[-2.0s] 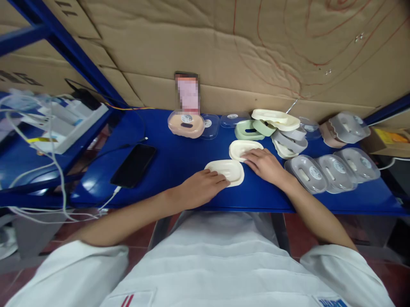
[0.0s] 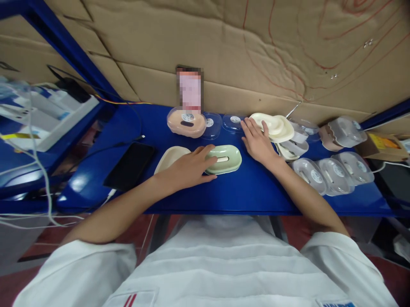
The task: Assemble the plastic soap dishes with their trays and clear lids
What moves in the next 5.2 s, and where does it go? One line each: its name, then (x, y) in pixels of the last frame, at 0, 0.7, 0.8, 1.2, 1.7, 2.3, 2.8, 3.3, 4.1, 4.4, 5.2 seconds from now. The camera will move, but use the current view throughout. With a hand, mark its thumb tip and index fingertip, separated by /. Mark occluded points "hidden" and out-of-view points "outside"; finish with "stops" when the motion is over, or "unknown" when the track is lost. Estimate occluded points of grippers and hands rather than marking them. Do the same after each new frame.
cream oval tray: (172, 159) (172, 159) (172, 159) (172, 159) (172, 159) (172, 159) (172, 159) (209, 184) (221, 188) (225, 189) hidden
green slotted soap dish: (223, 159) (222, 158) (223, 160) (222, 161) (226, 152) (238, 141) stops
green slotted soap dish: (264, 137) (264, 137) (264, 137) (264, 137) (264, 137) (264, 137) (264, 137) (264, 137) (266, 136) (255, 152) (225, 187)
clear lid with sticker: (234, 123) (230, 147) (223, 155) (223, 156) (227, 147) (238, 135) stops
clear lid with sticker: (212, 125) (212, 125) (212, 125) (212, 125) (212, 125) (212, 130) (224, 156) stops
clear lid with sticker: (187, 118) (187, 118) (187, 118) (187, 118) (187, 118) (187, 122) (181, 125) stops
pink slotted soap dish: (186, 124) (186, 124) (186, 124) (186, 124) (186, 124) (187, 128) (179, 130) stops
cream oval tray: (266, 123) (266, 123) (266, 123) (266, 123) (266, 123) (266, 123) (266, 123) (266, 123) (245, 127) stops
left hand: (213, 175)/(214, 164) (213, 174)/(217, 135) (216, 175)/(219, 135) (218, 175)/(221, 140) (210, 164)/(210, 146) (190, 142)/(193, 119) (190, 151)/(182, 138) (197, 201)/(210, 194) (216, 202)/(218, 201) (217, 201)/(221, 182) (218, 202)/(222, 187)
right hand: (244, 138)/(239, 125) (247, 153)/(238, 148) (239, 165)/(228, 160) (230, 173)/(223, 159) (235, 163)/(229, 149) (209, 158)/(206, 141) (229, 172)/(235, 164) (274, 137)/(274, 124) (273, 135)/(273, 134) (267, 171)/(265, 166) (240, 204)/(233, 196)

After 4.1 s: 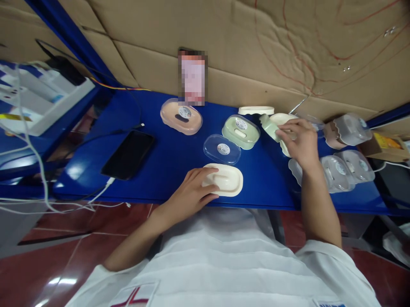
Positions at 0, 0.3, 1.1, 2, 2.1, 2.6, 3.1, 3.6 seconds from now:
green slotted soap dish: (272, 128) (261, 143) (227, 179) (210, 175) (212, 173) (213, 169) (227, 122) (234, 119)
clear lid with sticker: (222, 149) (222, 149) (222, 149) (216, 159) (215, 167) (214, 164) (229, 116) (235, 112)
cream oval tray: (256, 110) (256, 110) (256, 110) (256, 110) (256, 110) (256, 110) (257, 117) (268, 131)
left hand: (216, 195)/(218, 194) (217, 193)/(222, 175) (218, 195)/(223, 180) (205, 189)/(199, 154) (210, 187)/(205, 152) (207, 181)/(205, 155) (222, 138)/(219, 109) (227, 134)/(227, 102)
right hand: (277, 129)/(277, 128) (270, 165)/(268, 160) (240, 198)/(233, 189) (225, 176)/(220, 158) (221, 182)/(215, 165) (231, 166)/(225, 148) (255, 127)/(250, 116) (264, 139)/(264, 138)

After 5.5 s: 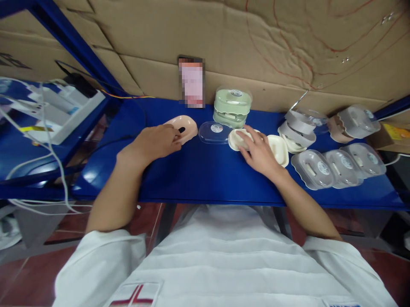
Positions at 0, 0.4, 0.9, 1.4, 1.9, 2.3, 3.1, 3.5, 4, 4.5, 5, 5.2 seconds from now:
clear lid with sticker: (215, 132) (215, 132) (215, 132) (215, 132) (215, 132) (215, 132) (226, 144) (224, 145) (267, 128) (259, 115) stops
pink slotted soap dish: hidden (202, 128) (235, 152) (232, 151) (226, 148) (224, 150) (225, 150) (224, 150) (266, 132) (258, 121) stops
cream oval tray: (243, 139) (231, 152) (223, 163) hidden hidden hidden hidden hidden hidden hidden hidden hidden
cream oval tray: (278, 150) (278, 150) (278, 150) (278, 150) (278, 150) (278, 150) (278, 150) (278, 150) (278, 150) (271, 153) (230, 152) (229, 153)
right hand: (239, 148)/(235, 136) (235, 160)/(233, 152) (240, 163)/(233, 143) (240, 170)/(233, 152) (237, 162)/(229, 148) (236, 162)/(226, 153) (233, 163)/(228, 141) (233, 163)/(226, 143) (266, 142)/(272, 124) (262, 146)/(271, 144) (287, 126)/(296, 117) (300, 124)/(298, 122)

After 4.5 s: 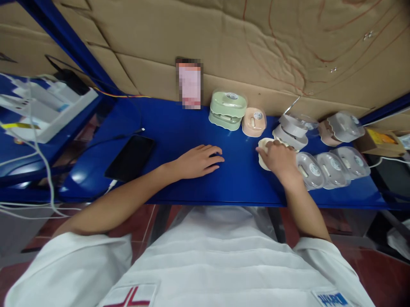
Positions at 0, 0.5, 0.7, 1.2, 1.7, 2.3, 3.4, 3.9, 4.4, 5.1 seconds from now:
cream oval tray: (266, 153) (227, 153) (226, 154) (219, 159) hidden hidden hidden hidden hidden hidden
grey slotted soap dish: (293, 126) (290, 124) (288, 127) (226, 145) (224, 149) (224, 149) (226, 153) stops
grey slotted soap dish: (290, 138) (290, 138) (290, 138) (290, 138) (274, 141) (278, 125) stops
clear lid with sticker: (306, 122) (306, 122) (306, 122) (306, 122) (306, 122) (306, 122) hidden (222, 149) (228, 150) (229, 151)
left hand: (218, 165)/(223, 160) (216, 168)/(223, 165) (211, 164)/(218, 165) (214, 161)/(224, 146) (214, 161)/(220, 159) (214, 161)/(219, 160) (216, 164)/(219, 162) (218, 166)/(226, 146) (217, 165)/(228, 148) (221, 165)/(224, 144)
right hand: (258, 148)/(266, 146) (282, 129)/(289, 120) (293, 127)/(291, 125) (242, 156)/(232, 151) (264, 137)/(262, 133) (291, 130)/(289, 120) unknown

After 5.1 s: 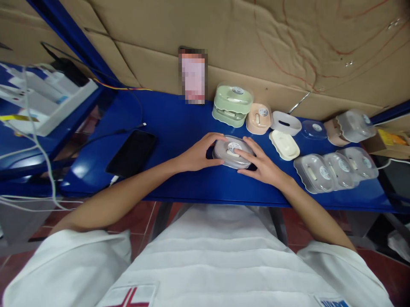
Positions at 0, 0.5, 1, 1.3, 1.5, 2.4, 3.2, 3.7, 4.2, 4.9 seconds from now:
cream oval tray: (284, 145) (284, 145) (284, 145) (276, 144) (249, 160) (230, 161) hidden hidden hidden hidden
grey slotted soap dish: (232, 153) (278, 116) (265, 110) stops
grey slotted soap dish: (286, 123) (286, 123) (286, 123) (286, 123) (286, 123) (244, 147) (234, 155) (231, 158) (230, 158) (224, 155)
clear lid with sticker: (233, 149) (280, 110) (268, 104) stops
clear lid with sticker: (314, 130) (314, 130) (314, 130) (314, 130) (314, 130) (314, 130) (312, 130) (280, 142) (261, 145) (225, 150)
left hand: (225, 163)/(228, 142) (224, 158)/(227, 139) (223, 156)/(228, 145) (223, 159)/(229, 151) (224, 168)/(236, 159) (223, 166)/(234, 149) (221, 166)/(224, 160) (220, 169)/(221, 163) (219, 169)/(224, 163) (219, 169)/(228, 150)
right hand: (239, 171)/(233, 150) (272, 125)/(288, 106) (274, 125)/(290, 106) (273, 151)/(277, 148) (264, 156)/(255, 154) (247, 162)/(241, 155) (287, 130)/(307, 122) (269, 161)/(264, 135) unknown

